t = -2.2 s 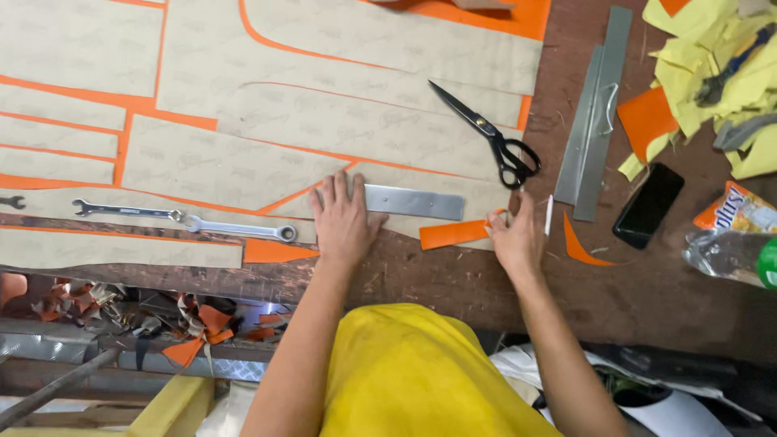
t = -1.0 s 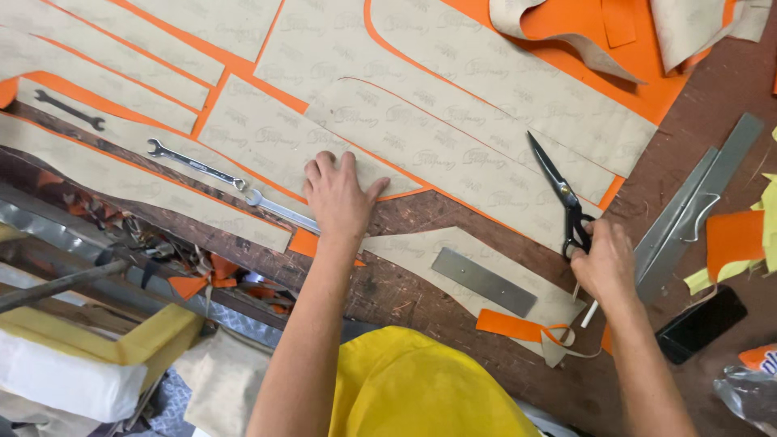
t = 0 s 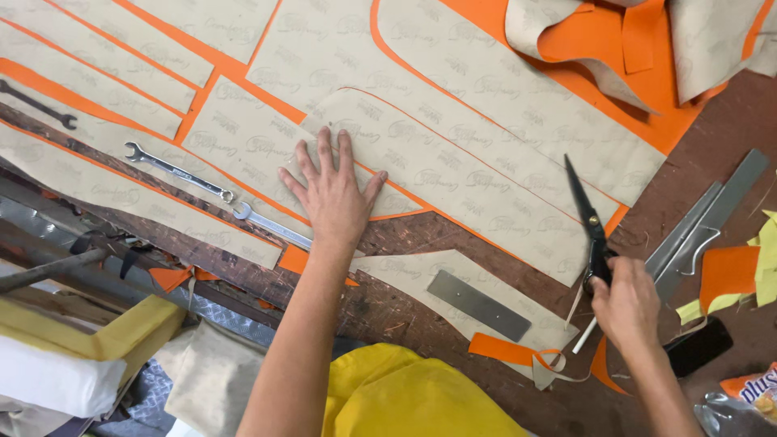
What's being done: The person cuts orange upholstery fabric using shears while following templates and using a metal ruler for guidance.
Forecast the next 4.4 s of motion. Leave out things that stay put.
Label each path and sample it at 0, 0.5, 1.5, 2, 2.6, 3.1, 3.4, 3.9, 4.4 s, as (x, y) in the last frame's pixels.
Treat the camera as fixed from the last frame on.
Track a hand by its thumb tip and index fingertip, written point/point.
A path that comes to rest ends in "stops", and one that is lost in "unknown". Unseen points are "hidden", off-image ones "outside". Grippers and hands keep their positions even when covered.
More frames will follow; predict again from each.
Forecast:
black tailor's shears: (594, 228) (642, 262) (658, 257) (657, 287) stops
left hand: (385, 175)/(342, 133) (342, 122)/(337, 92) (326, 133)/(334, 90) (334, 215)/(309, 183) (285, 223)/(254, 199) (294, 230)/(253, 201) (295, 226)/(251, 197) (349, 227)/(293, 192) (349, 226)/(297, 191)
right hand: (596, 281)/(613, 264) (632, 318)/(650, 302) (601, 263)/(623, 239) (564, 283)/(579, 262) (426, 243)/(431, 226) (420, 241)/(427, 222) (420, 236)/(426, 219) (572, 283)/(577, 271) (583, 301)/(588, 289)

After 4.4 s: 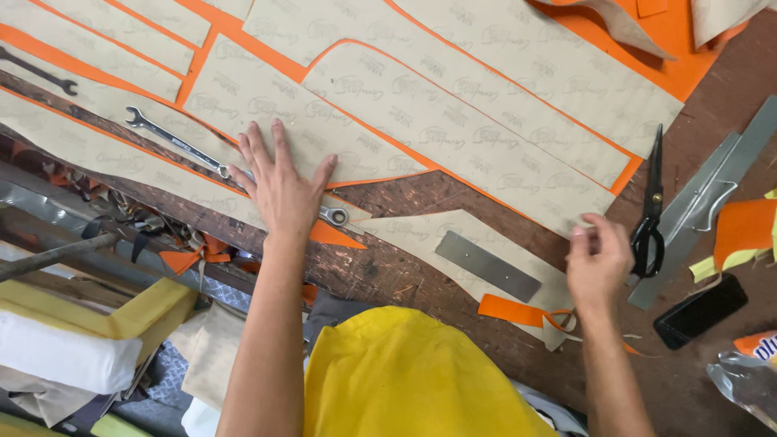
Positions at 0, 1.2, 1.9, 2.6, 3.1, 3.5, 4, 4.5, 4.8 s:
black tailor's shears: (652, 208) (652, 208) (664, 203) (659, 198) (643, 216) (525, 239) (505, 224) (499, 213) (493, 210)
short flat metal ruler plate: (488, 266) (254, 105) (254, 110) (264, 123) stops
left hand: (332, 161)/(274, 123) (309, 166)/(259, 134) (374, 159)/(311, 113) (377, 166)/(310, 116) (385, 178)/(309, 127) (392, 169)/(317, 112) (392, 179)/(317, 122) stops
right hand: (575, 230)/(581, 217) (275, 105)/(273, 91) (605, 280)/(638, 258) (636, 251)/(661, 246) (657, 279)/(656, 246) (575, 298)/(551, 280) (559, 260)/(539, 261) (549, 246)/(529, 242) (547, 242)/(521, 238)

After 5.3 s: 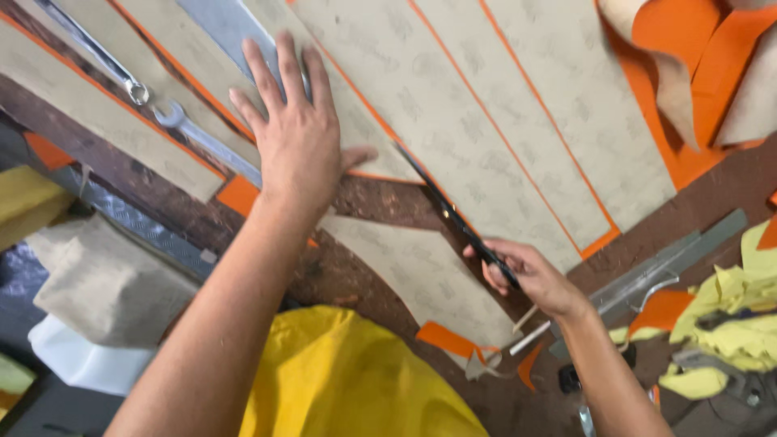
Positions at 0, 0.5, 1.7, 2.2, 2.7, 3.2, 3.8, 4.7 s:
black tailor's shears: (454, 217) (446, 206) (417, 152) (407, 137) (399, 133) (390, 121) (377, 90) (339, 40)
left hand: (376, 160)/(308, 54) (365, 154)/(307, 54) (342, 137)/(302, 42) (343, 132)/(296, 39) (316, 106)/outside (315, 102)/outside (316, 101)/outside (324, 105)/outside
right hand: (490, 266)/(468, 254) (477, 257)/(457, 244) (450, 209)/(436, 198) (439, 189)/(422, 183) (439, 192)/(415, 179) (414, 177)/(403, 165) (404, 143)/(395, 140) (366, 97)/(360, 98)

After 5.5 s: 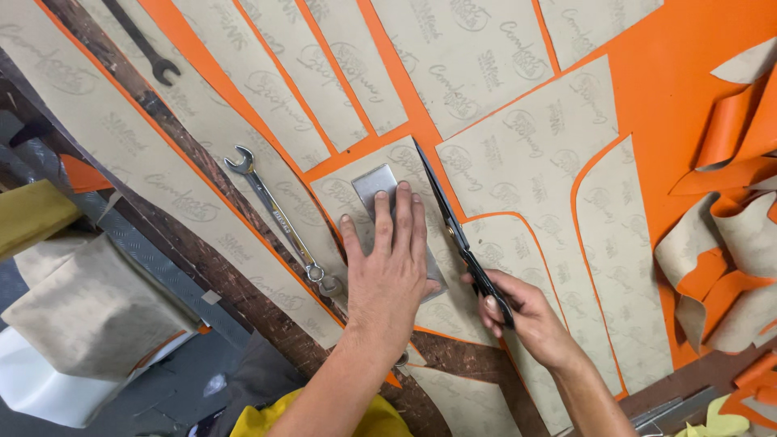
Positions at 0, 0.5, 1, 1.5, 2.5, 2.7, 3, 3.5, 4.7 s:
black tailor's shears: (459, 237) (516, 150) (532, 111) (528, 119) (485, 142) (480, 145) (460, 152) (562, 197) (530, 313)
left hand: (437, 291)/(414, 199) (432, 290)/(413, 198) (432, 298)/(419, 208) (421, 272)/(423, 211) (423, 274)/(423, 211) (424, 279)/(427, 214) (425, 274)/(425, 211) (429, 276)/(416, 200) (465, 297)/(484, 265)
right hand: (484, 298)/(464, 282) (606, 174)/(573, 162) (610, 131)/(562, 124) (616, 107)/(571, 102) (576, 130)/(536, 124) (566, 130)/(526, 127) (546, 128)/(510, 130) (609, 277)/(569, 250) (583, 349)/(558, 326)

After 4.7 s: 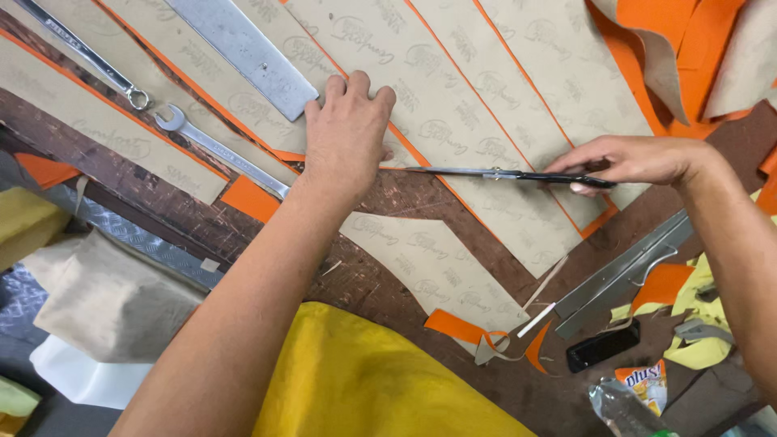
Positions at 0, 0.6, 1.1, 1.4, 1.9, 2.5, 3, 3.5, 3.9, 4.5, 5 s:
black tailor's shears: (504, 175) (495, 169) (487, 173) (475, 178) (481, 185) (456, 181) (440, 180) (430, 175) (418, 176) (399, 172) (394, 205)
left hand: (381, 157)/(381, 106) (381, 159)/(381, 104) (374, 151)/(382, 107) (360, 131)/(381, 107) (331, 120)/(346, 99) (333, 122)/(348, 97) (299, 100)/(312, 78) (273, 111)/(264, 67) stops
right hand: (577, 191)/(546, 180) (564, 180)/(536, 171) (557, 187)/(526, 178) (541, 202)/(515, 186) (546, 205)/(520, 196) (516, 204)/(493, 192) (503, 204)/(480, 193) (486, 198)/(468, 189) (478, 198)/(457, 187) (460, 196)/(440, 183) (440, 247)/(418, 235)

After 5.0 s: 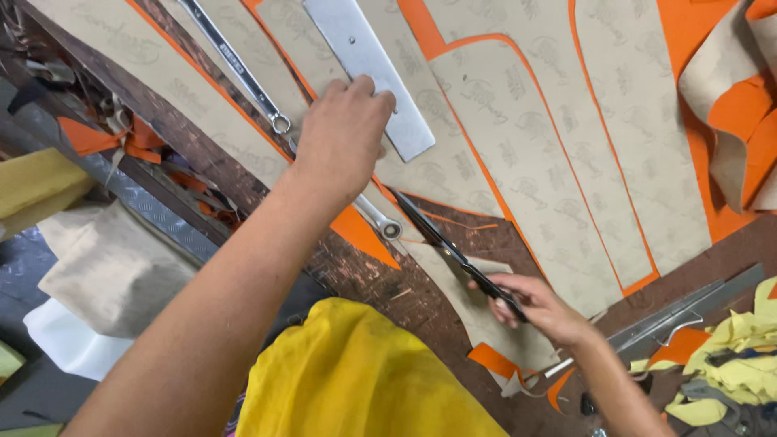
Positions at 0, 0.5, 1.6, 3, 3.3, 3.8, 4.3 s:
black tailor's shears: (454, 251) (425, 241) (400, 208) (372, 174) (359, 172) (352, 148) (384, 191)
left hand: (372, 149)/(381, 109) (372, 147)/(380, 111) (331, 82)/(338, 76) outside (284, 7)/outside (291, 5)/outside outside
right hand: (496, 304)/(471, 284) (456, 298)/(439, 278) (434, 266)/(417, 250) (399, 234)/(386, 221) (389, 225)/(372, 207) (379, 205)/(364, 191) (423, 253)/(409, 236)

